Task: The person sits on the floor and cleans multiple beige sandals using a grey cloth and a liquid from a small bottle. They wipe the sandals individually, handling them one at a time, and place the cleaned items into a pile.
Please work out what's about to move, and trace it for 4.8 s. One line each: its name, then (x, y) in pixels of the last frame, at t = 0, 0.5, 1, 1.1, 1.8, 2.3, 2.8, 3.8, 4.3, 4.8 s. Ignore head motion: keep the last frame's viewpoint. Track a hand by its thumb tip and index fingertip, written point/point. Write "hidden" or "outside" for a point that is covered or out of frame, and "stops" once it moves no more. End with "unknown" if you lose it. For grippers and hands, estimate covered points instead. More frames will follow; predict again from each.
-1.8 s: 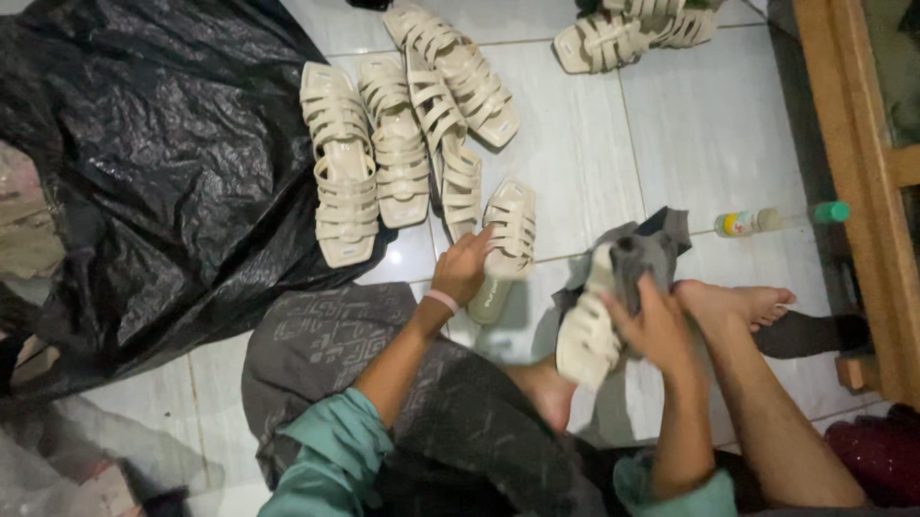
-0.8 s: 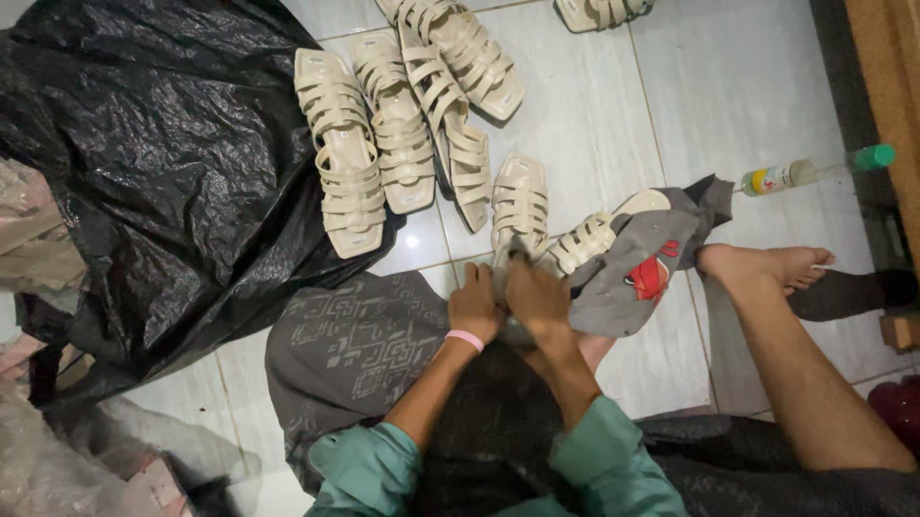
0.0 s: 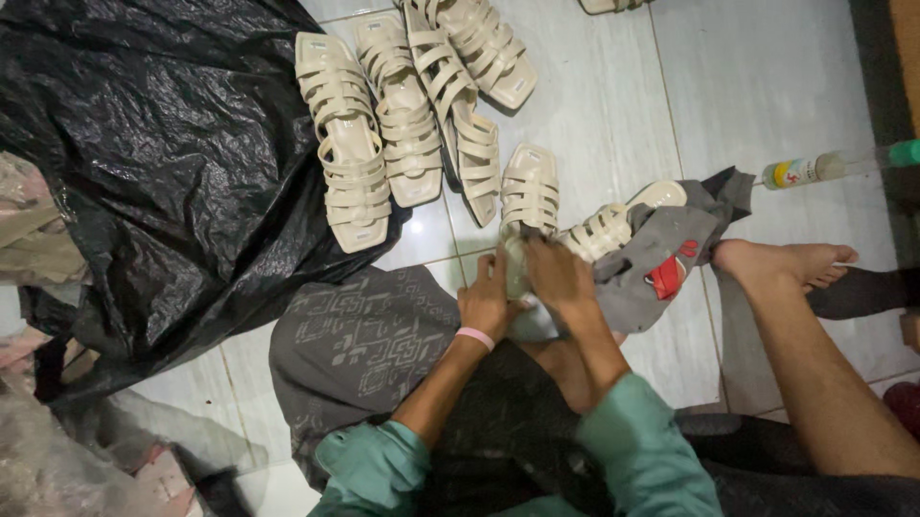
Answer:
right hand: (531, 248)/(533, 248) (519, 237)/(527, 243) (523, 232)/(531, 237) (529, 253)/(538, 257) (535, 257)/(533, 259) (535, 263)/(533, 263) (526, 274)/(526, 273) (528, 242)/(527, 234) (526, 234)/(525, 224) (527, 233)/(525, 223)

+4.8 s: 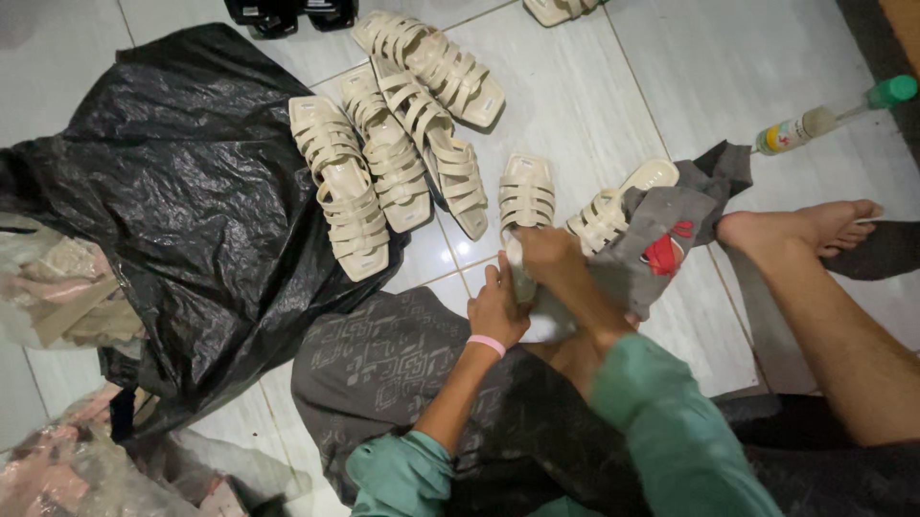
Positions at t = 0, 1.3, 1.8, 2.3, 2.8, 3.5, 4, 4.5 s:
grey cloth with red print: (661, 237) (717, 223) (699, 226) (705, 228) (684, 219) (671, 225) (658, 264) (655, 268)
small clear bottle with green cap: (831, 118) (831, 118) (819, 126) (815, 137) (817, 141) (635, 166) stops
beige strappy sandal: (525, 220) (509, 187) stops
beige strappy sandal: (615, 210) (518, 266) (505, 276) (519, 290) (524, 313) (537, 309) (542, 301) (543, 293)
left hand: (530, 310)/(498, 250) (477, 271)/(520, 230) (524, 303)/(500, 286) (509, 302)/(522, 292) (541, 361)/(515, 313) (557, 360)/(519, 296) (558, 353)/(522, 299) (553, 342)/(523, 306)
right hand: (523, 243)/(519, 234) (835, 124)/(881, 118) (841, 122)/(900, 112) (896, 141)/(894, 163) (837, 174)/(847, 187) (651, 217)/(664, 237) (572, 350)/(566, 335) (557, 339)/(553, 326)

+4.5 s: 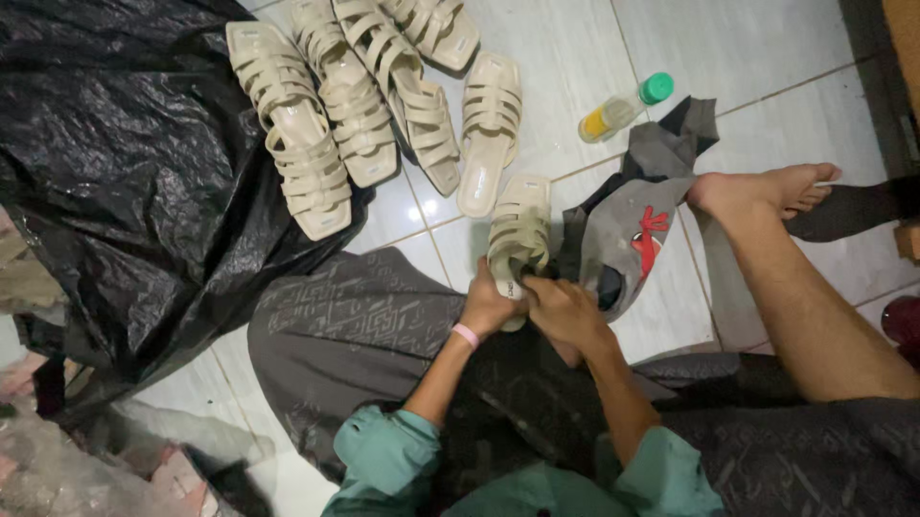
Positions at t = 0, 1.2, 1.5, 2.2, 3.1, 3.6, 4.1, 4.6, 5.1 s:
grey cloth with red print: (632, 223) (624, 230) (629, 227) (629, 230) (632, 228) (632, 223) (631, 222) (645, 200) (638, 217)
beige strappy sandal: (517, 247) (516, 246) (520, 248) (521, 245) (524, 247) (521, 240) (523, 242) (528, 283) (537, 212)
left hand: (526, 296)/(497, 260) (528, 296)/(497, 258) (526, 297)/(499, 260) (535, 304)/(500, 261) (535, 304)/(501, 254) (534, 302)/(499, 252) (535, 302)/(503, 252) (495, 331)/(507, 268) (464, 212)/(452, 184)
right hand: (531, 294)/(527, 281) (525, 274)/(527, 267) (526, 280)/(526, 272) (536, 298)/(533, 287) (549, 314)/(552, 302) (540, 257)/(540, 255) (539, 257)/(542, 255) (620, 247)/(618, 244) (579, 256)/(585, 247)

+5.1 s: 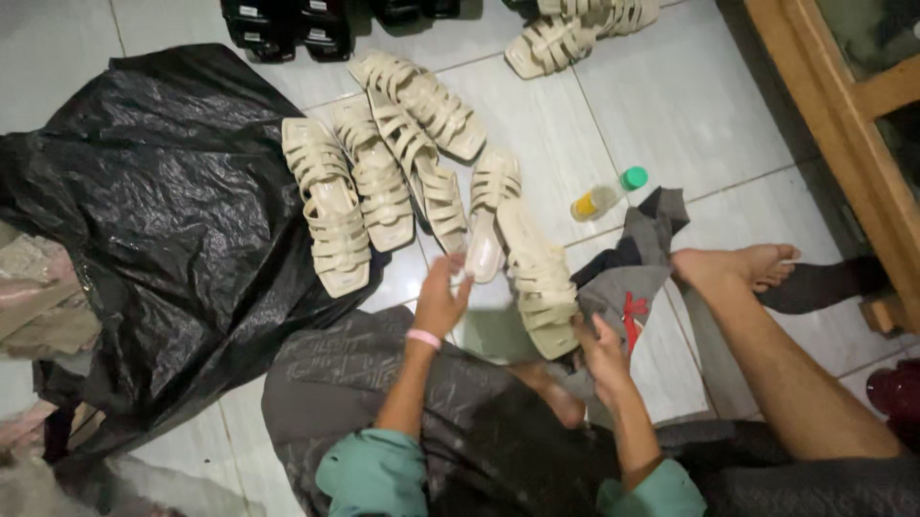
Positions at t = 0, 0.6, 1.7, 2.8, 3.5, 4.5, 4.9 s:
grey cloth with red print: (630, 287) (614, 308) (653, 220) (611, 235) (629, 242) (617, 238) (611, 246)
small clear bottle with green cap: (607, 195) (607, 195) (620, 153) (638, 167) (718, 172) (655, 177) (633, 173)
beige strappy sandal: (538, 280) (510, 238) (506, 187) stops
beige strappy sandal: hidden hidden outside outside (510, 322) (498, 289) (513, 300)
beige strappy sandal: hidden hidden outside outside (415, 354) (347, 291) (347, 291)
left hand: (473, 277)/(463, 252) (483, 278)/(488, 262) (619, 11)/outside outside (467, 377)/(451, 312) (479, 327)/(464, 270) (500, 320)/(496, 304)
right hand: (577, 321)/(582, 313) (539, 278)/(533, 281) (623, 168)/(652, 156) (606, 161)/(620, 156) (679, 191)/(701, 178) (645, 173)/(669, 169) (632, 171)/(654, 171)

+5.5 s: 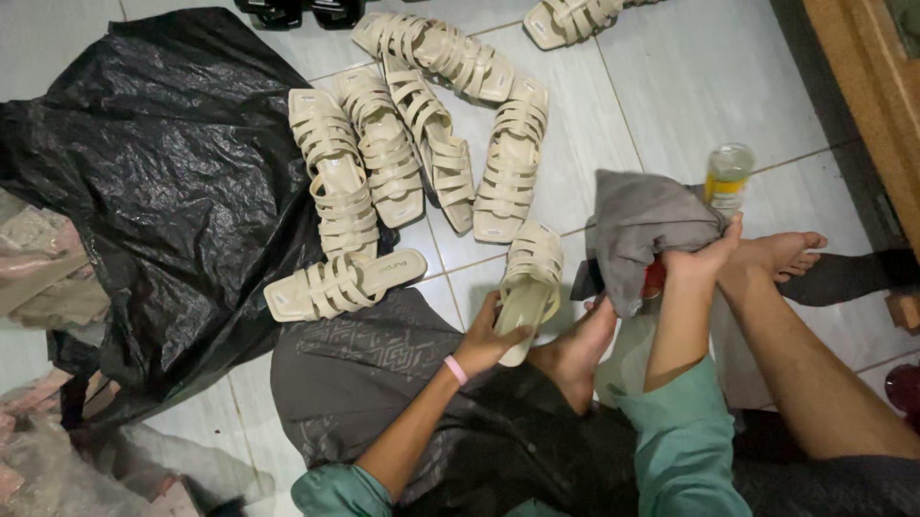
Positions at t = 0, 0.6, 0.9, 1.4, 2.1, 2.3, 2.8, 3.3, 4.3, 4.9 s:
grey cloth with red print: (644, 230) (622, 240) (619, 239) (639, 305) stops
small clear bottle with green cap: (726, 187) (649, 168) (642, 161) stops
left hand: (528, 331)/(513, 295) (536, 337)/(509, 285) (535, 351)/(506, 291) (527, 351)/(509, 308) (525, 348)/(506, 315) (525, 347)/(504, 316) (523, 355)/(503, 313) (526, 351)/(499, 312) stops
right hand: (741, 213)/(710, 186) (657, 169)/(689, 176) (656, 180)/(666, 185) (565, 359)/(569, 351) (527, 337)/(531, 339) (529, 320)/(532, 316) (521, 296)/(520, 289) (524, 300)/(525, 291) (531, 340)/(530, 332) (532, 335)/(530, 326)

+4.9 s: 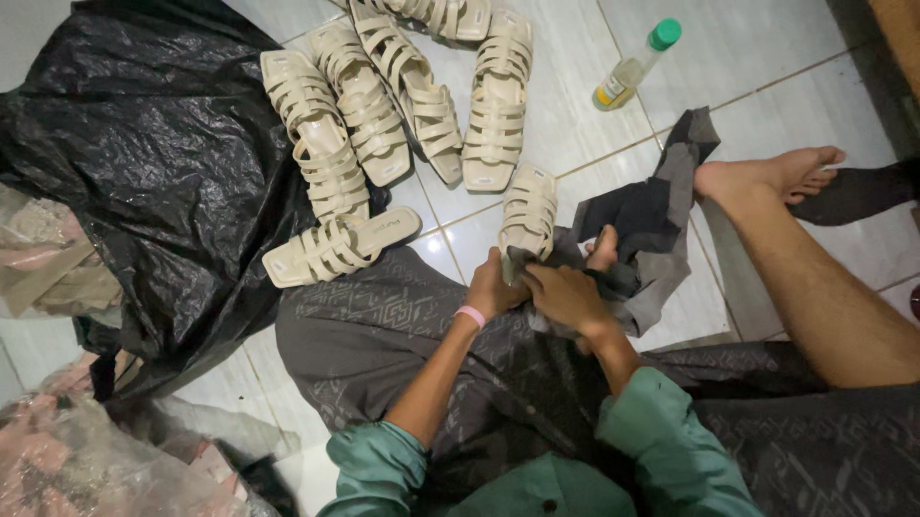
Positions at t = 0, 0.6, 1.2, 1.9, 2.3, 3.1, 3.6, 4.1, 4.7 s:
grey cloth with red print: (643, 234) (652, 229) (649, 228) (585, 319) (394, 402) (664, 336) (620, 243) (601, 245) (628, 243)
small clear bottle with green cap: (634, 68) (634, 68) (634, 68) (634, 68) (634, 68) (634, 68) (645, 84) (648, 93) (764, 133)
beige strappy sandal: (525, 225) (529, 225) (527, 220) (531, 226) (549, 237) (547, 210) stops
beige strappy sandal: (339, 247) (339, 247) (339, 247) (339, 247) (339, 247) (339, 247) (387, 270) (474, 257) (484, 276)
left hand: (531, 288)/(503, 261) (532, 292)/(505, 259) (530, 294)/(503, 259) (529, 287)/(503, 247) (540, 298)/(522, 255) (439, 251)/(420, 261) (403, 279)/(394, 265) (473, 283)/(473, 259) (450, 267)/(502, 267)
right hand: (532, 277)/(531, 269) (535, 251)/(538, 242) (537, 263)/(541, 249) (601, 282)/(616, 256) (878, 252)/(853, 237) (730, 221)/(769, 207) (663, 83)/(690, 81) (656, 85)/(696, 79) (767, 154)/(728, 146)

